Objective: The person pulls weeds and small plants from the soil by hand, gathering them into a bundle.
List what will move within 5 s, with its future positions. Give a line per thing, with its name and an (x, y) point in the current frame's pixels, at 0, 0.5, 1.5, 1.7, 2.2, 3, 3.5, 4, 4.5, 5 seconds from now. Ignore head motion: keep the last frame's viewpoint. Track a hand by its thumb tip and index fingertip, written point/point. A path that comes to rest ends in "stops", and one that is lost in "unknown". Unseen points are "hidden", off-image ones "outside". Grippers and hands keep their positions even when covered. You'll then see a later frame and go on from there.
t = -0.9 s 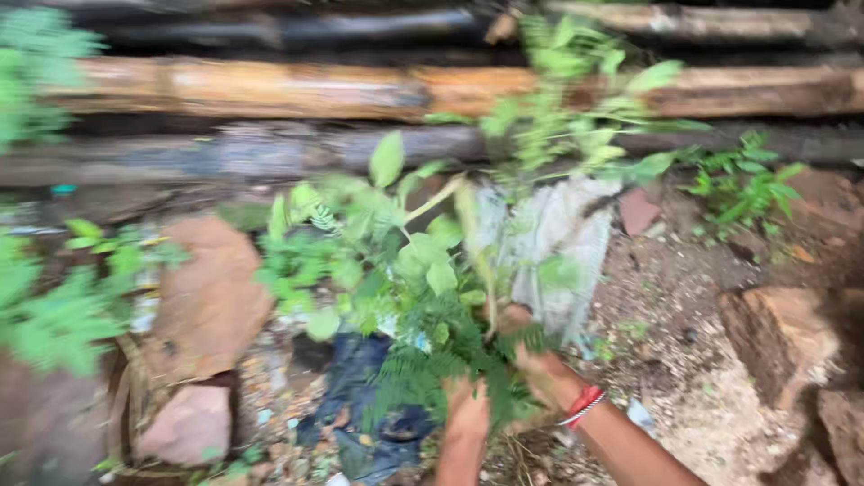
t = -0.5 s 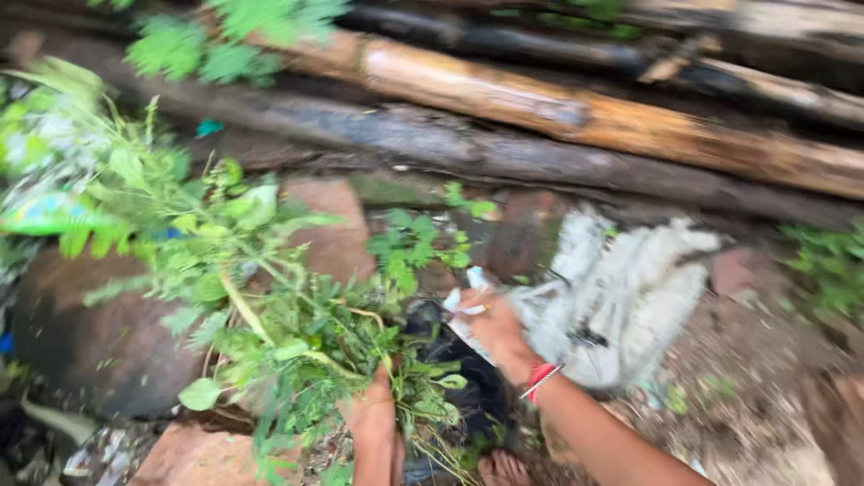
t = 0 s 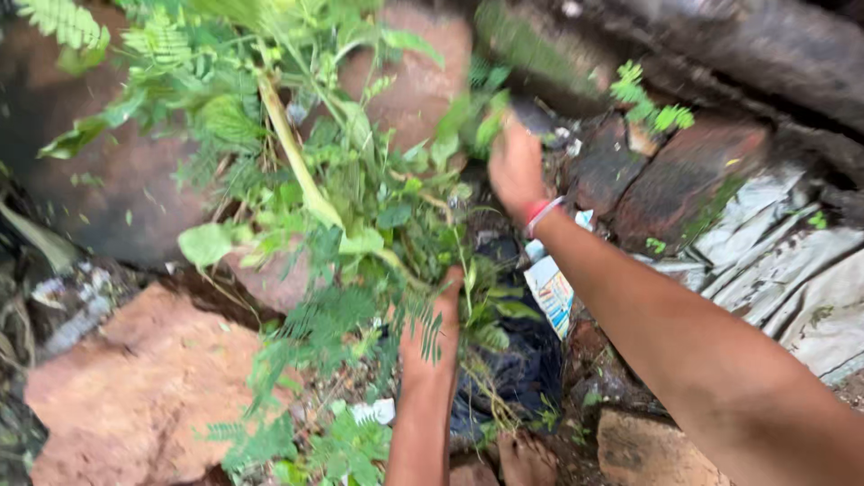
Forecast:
bundle of leafy green weeds: (324, 203) (359, 196) (9, 173) (27, 105) (45, 74) (224, 158) (69, 435) outside outside outside
left hand: (456, 271)/(432, 274) (485, 304)/(467, 298) outside/(60, 257) (168, 207)/(196, 208) (181, 113)/(186, 119) (278, 256)/(286, 259) outside/(146, 456) outside outside outside
right hand: (500, 134)/(493, 120) (596, 260)/(588, 282) (353, 203)/(400, 91) (271, 142)/(326, 41) (186, 69)/(184, 16) (372, 158)/(367, 161) (139, 451)/(129, 454) outside outside outside

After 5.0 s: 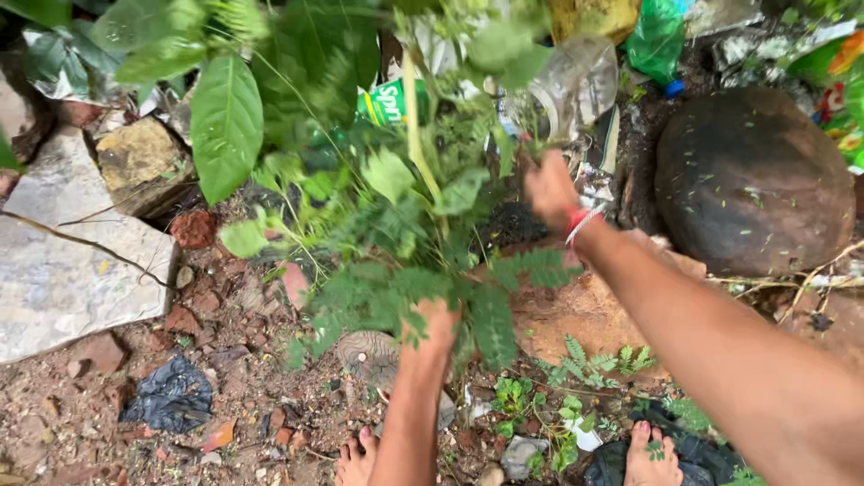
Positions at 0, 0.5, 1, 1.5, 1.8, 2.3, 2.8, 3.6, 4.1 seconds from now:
bundle of leafy green weeds: (405, 196) (375, 259) outside outside outside outside outside outside hidden
left hand: (461, 282)/(448, 281) (405, 359)/(398, 357) outside outside outside outside outside outside unknown
right hand: (522, 166)/(514, 160) (453, 341)/(426, 330) outside outside outside outside outside outside unknown

